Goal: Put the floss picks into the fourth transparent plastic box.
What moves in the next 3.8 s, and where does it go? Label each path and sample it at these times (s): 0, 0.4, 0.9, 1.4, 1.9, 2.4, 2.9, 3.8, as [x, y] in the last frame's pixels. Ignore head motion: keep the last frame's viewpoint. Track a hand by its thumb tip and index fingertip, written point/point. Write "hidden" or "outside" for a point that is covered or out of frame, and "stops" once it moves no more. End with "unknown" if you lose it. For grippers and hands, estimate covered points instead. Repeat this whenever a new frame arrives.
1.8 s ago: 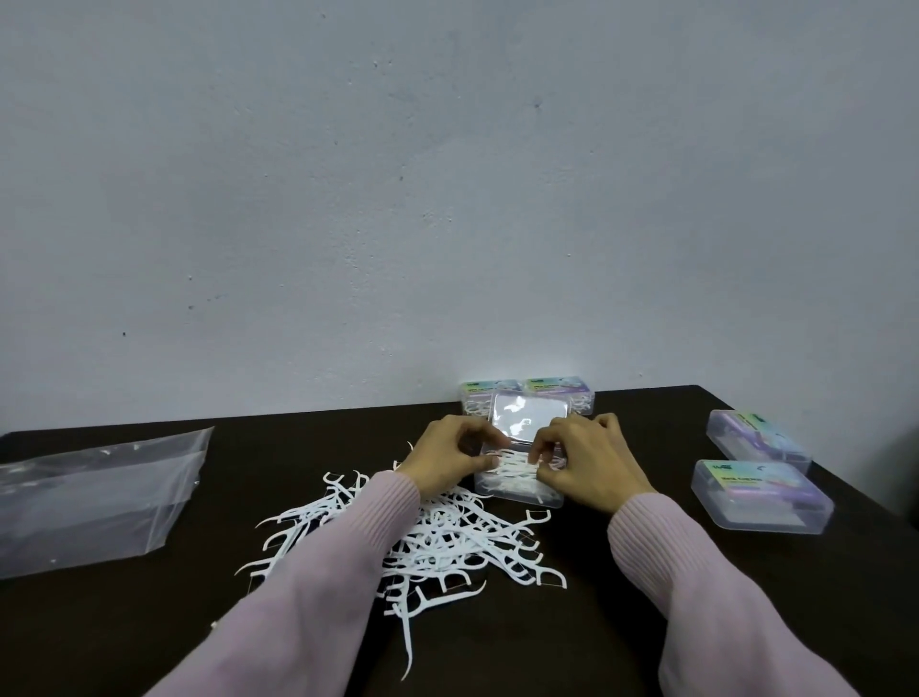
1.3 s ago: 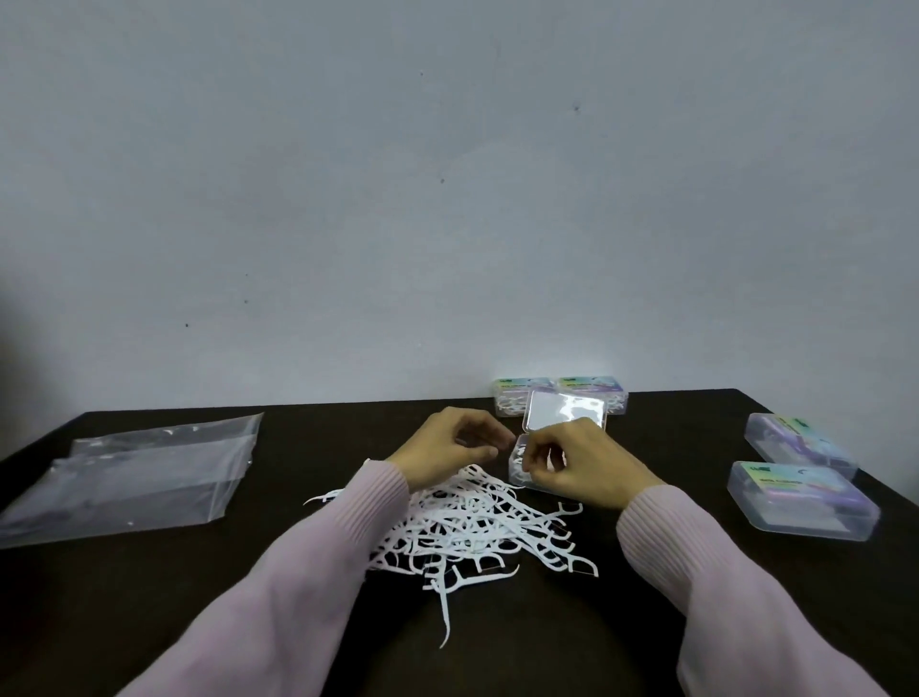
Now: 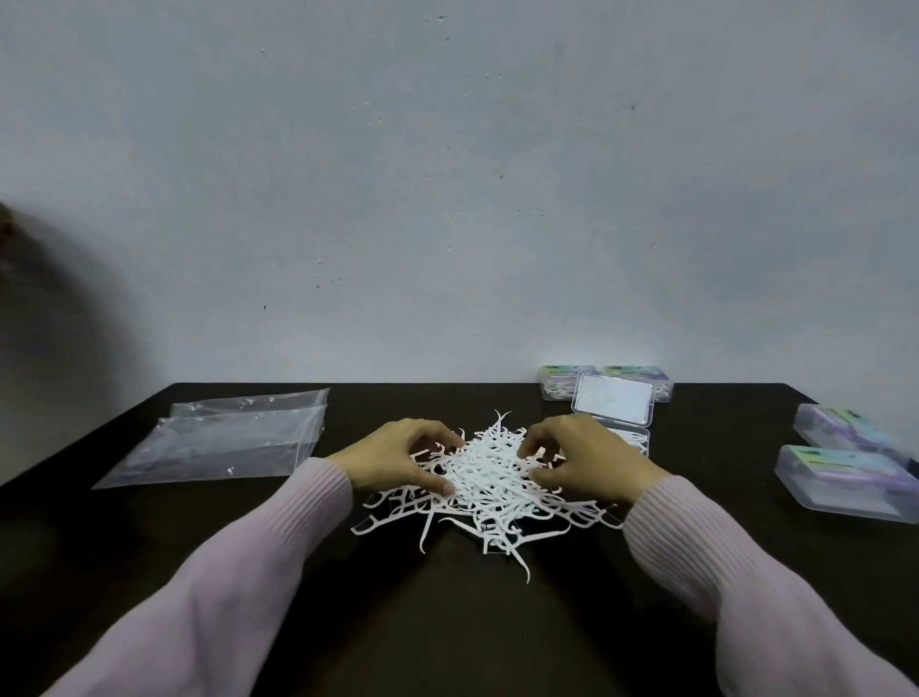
bunch of white floss picks: hidden hidden [458, 464] [467, 423] [506, 377] [592, 389] [625, 427] hidden
bunch of white floss picks: hidden hidden [516, 462] [531, 424] [584, 387] [605, 427] hidden hidden
left hand: [458, 489]/[467, 443] [454, 493]/[459, 462] [465, 478]/[456, 472] [470, 434]/[467, 427] [509, 383]/[510, 376] [593, 390]/[592, 383] [627, 427]/[625, 415] [569, 418]/[578, 407]
right hand: [522, 468]/[515, 454] [509, 472]/[500, 452] [511, 459]/[514, 458] [533, 428]/[535, 425] [597, 396]/[595, 390] [609, 415]/[599, 401] [643, 439]/[644, 423] [630, 439]/[633, 433]

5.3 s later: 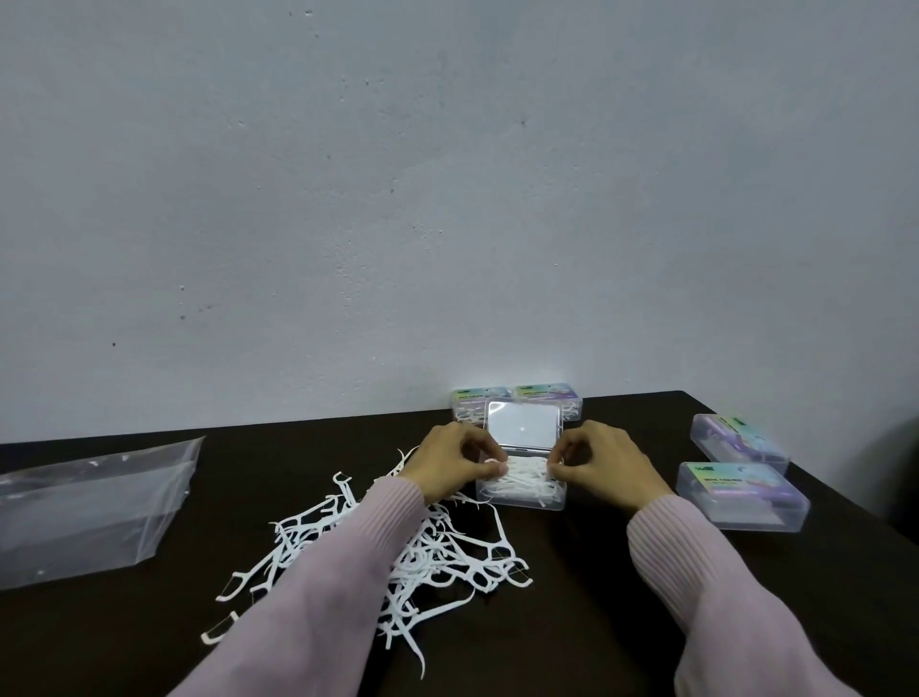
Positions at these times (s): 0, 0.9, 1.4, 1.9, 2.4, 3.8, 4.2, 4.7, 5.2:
left hand: [509, 465]/[507, 457] [517, 463]/[507, 464] [528, 462]/[519, 461] [519, 455]/[512, 454] [507, 453]/[514, 455] [496, 445]/[504, 446] [502, 454]/[506, 460] [446, 471]/[462, 473] [327, 553]/[338, 520]
right hand: [542, 465]/[547, 461] [542, 466]/[526, 471] [540, 465]/[529, 452] [542, 453]/[536, 449] [543, 455]/[529, 457] [532, 452]/[538, 450] [535, 449]/[540, 448] [474, 481]/[470, 476] [372, 547]/[385, 495]

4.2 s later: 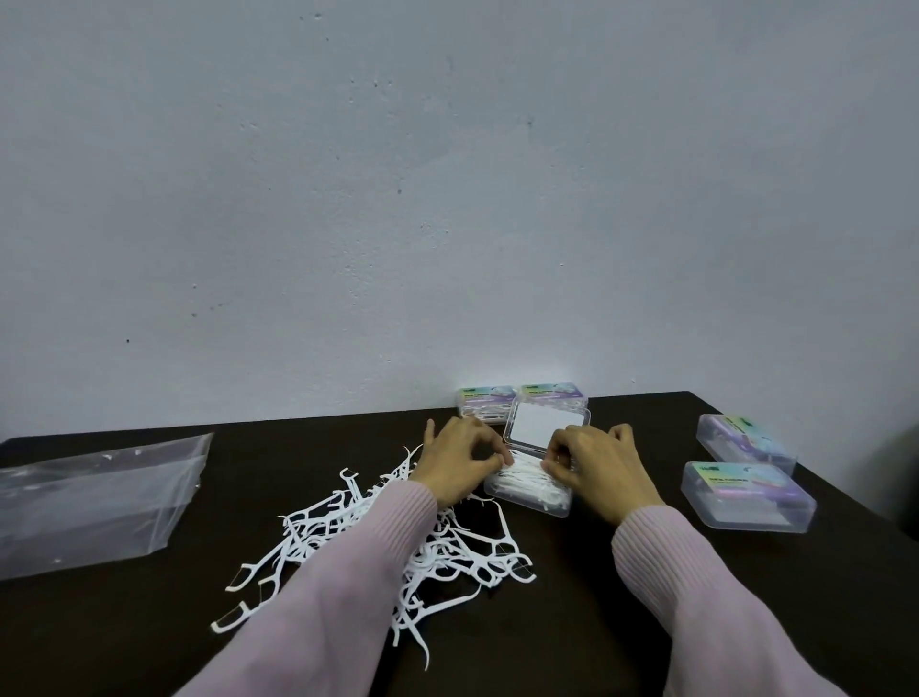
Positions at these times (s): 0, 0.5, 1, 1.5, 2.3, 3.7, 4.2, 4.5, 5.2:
bunch of white floss picks: hidden hidden hidden hidden hidden hidden [365, 559] [363, 532] [406, 462]
bunch of white floss picks: hidden hidden hidden hidden hidden hidden [419, 539] [426, 511] [517, 430]
left hand: [507, 452]/[510, 458] [452, 467]/[467, 470] [334, 546]/[345, 514] [355, 558]/[365, 532] [373, 539]/[376, 519] [354, 534]/[373, 522] [371, 567]/[375, 547] [362, 529]/[363, 518] [392, 471]/[396, 459]
right hand: [540, 447]/[544, 446] [478, 477]/[475, 473] [378, 540]/[391, 490] [388, 521]/[387, 510] [407, 495]/[410, 490] [418, 563]/[386, 545] [416, 540]/[408, 528] [421, 514]/[412, 498] [528, 431]/[526, 416]

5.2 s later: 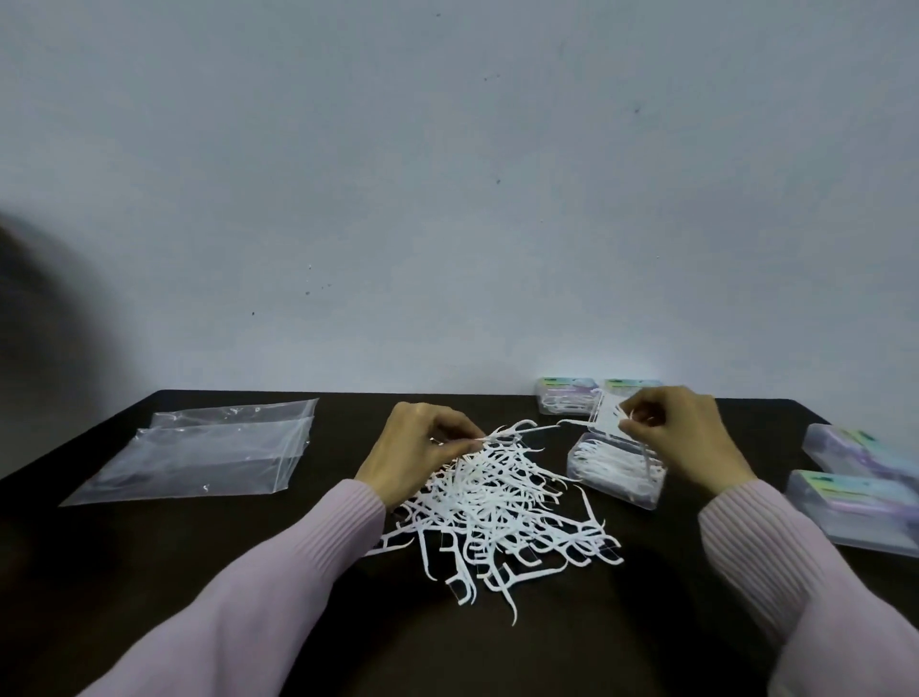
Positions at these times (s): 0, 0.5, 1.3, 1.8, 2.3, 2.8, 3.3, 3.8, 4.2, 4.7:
bunch of white floss picks: [498, 437] [582, 393] [616, 434] [602, 445] hidden hidden hidden hidden hidden hidden
bunch of white floss picks: [606, 418] [664, 466] [685, 421] [642, 449] hidden hidden hidden hidden hidden hidden
left hand: [485, 444]/[488, 434] [573, 410]/[568, 396] [602, 425]/[604, 412] [586, 448]/[594, 423] [579, 444]/[578, 428] [590, 446]/[593, 429] [603, 452]/[611, 432] [598, 448]/[614, 442] [553, 447]/[566, 447] [436, 484]/[450, 470]
right hand: [618, 420]/[616, 406] [644, 443]/[636, 428] [691, 419]/[688, 406] [642, 435]/[631, 418] [663, 431]/[658, 423] [662, 457]/[659, 443] [649, 451]/[646, 445] [633, 457]/[625, 452] [578, 463]/[565, 461] [493, 513]/[505, 472]

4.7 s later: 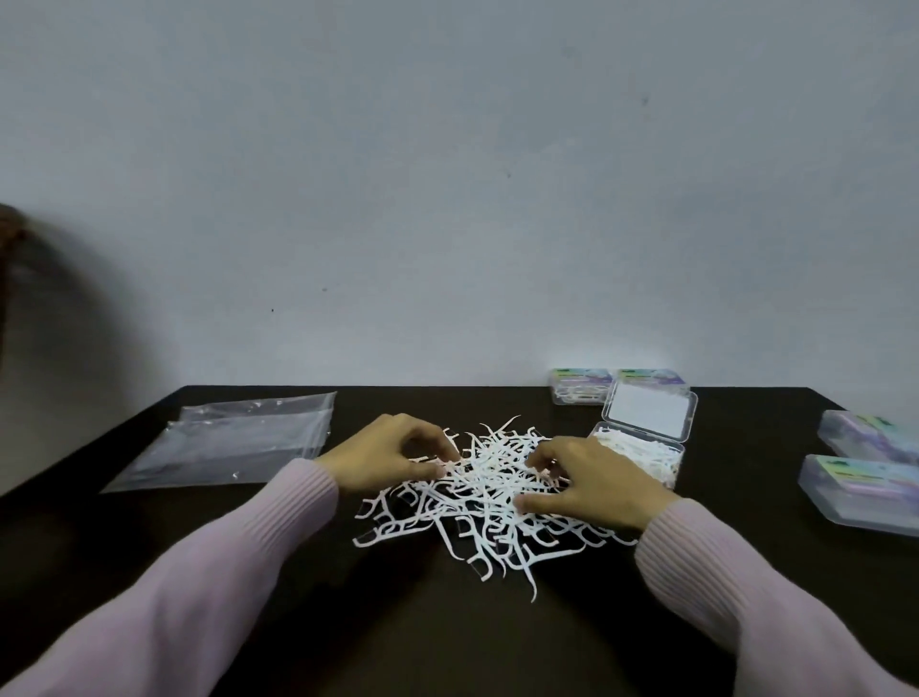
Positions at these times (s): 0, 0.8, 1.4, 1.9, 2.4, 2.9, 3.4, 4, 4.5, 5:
bunch of white floss picks: hidden hidden hidden hidden hidden [461, 487] [470, 465] [546, 409] [620, 419] [633, 439]
bunch of white floss picks: hidden hidden hidden hidden hidden [533, 472] [551, 448] [644, 408] [662, 421] [700, 402]
left hand: [452, 471]/[465, 457] [452, 493]/[461, 466] [460, 464]/[472, 440] [478, 468]/[480, 438] [469, 501]/[477, 463] [462, 497]/[466, 472] [466, 472]/[470, 459] [539, 421]/[541, 410] [610, 420]/[616, 408] [629, 437]/[635, 413]
right hand: [508, 498]/[518, 459] [525, 491]/[514, 473] [513, 481]/[512, 471] [517, 482]/[515, 460] [523, 483]/[516, 467] [528, 476]/[522, 454] [542, 453]/[540, 437] [635, 416]/[640, 397] [646, 426]/[651, 408] [695, 394]/[709, 385]

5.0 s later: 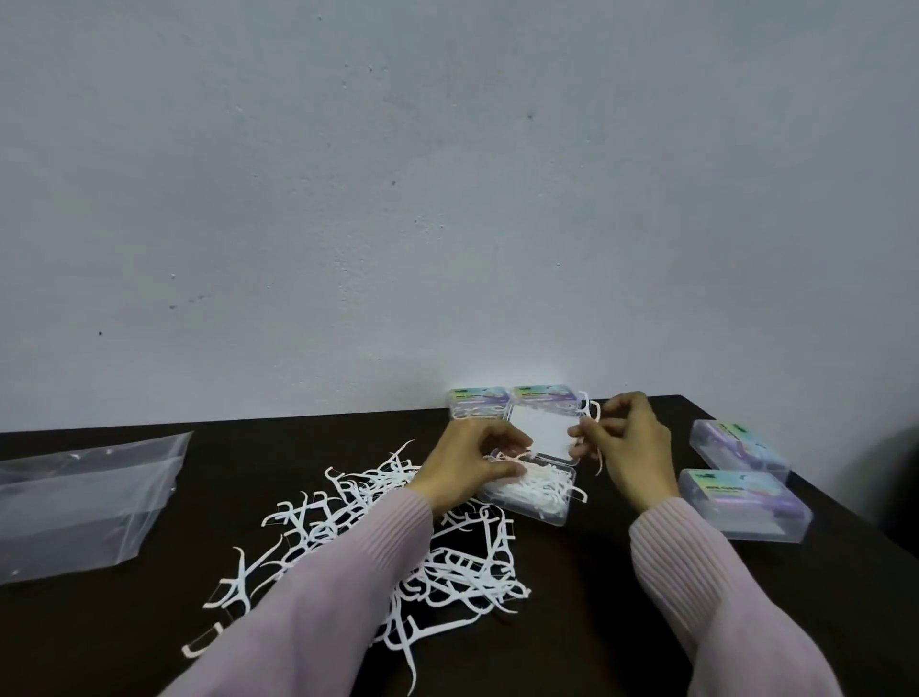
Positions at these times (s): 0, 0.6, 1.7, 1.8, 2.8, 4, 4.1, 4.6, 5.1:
bunch of white floss picks: [590, 424] [540, 451] hidden hidden hidden hidden hidden hidden hidden
left hand: [525, 465]/[530, 439] [490, 457]/[496, 447] [502, 453]/[513, 426] [501, 453]/[513, 437] [515, 473]/[522, 455] [476, 470]/[494, 465] [461, 478]/[476, 472] [353, 557]/[365, 514] [332, 586]/[345, 520]
right hand: [585, 416]/[597, 406] [532, 456]/[534, 443] [563, 470]/[553, 454] [558, 467]/[549, 452] [550, 478]/[548, 459] [523, 473]/[511, 470] [494, 489]/[483, 485] [399, 575]/[392, 498] [386, 543]/[377, 517]

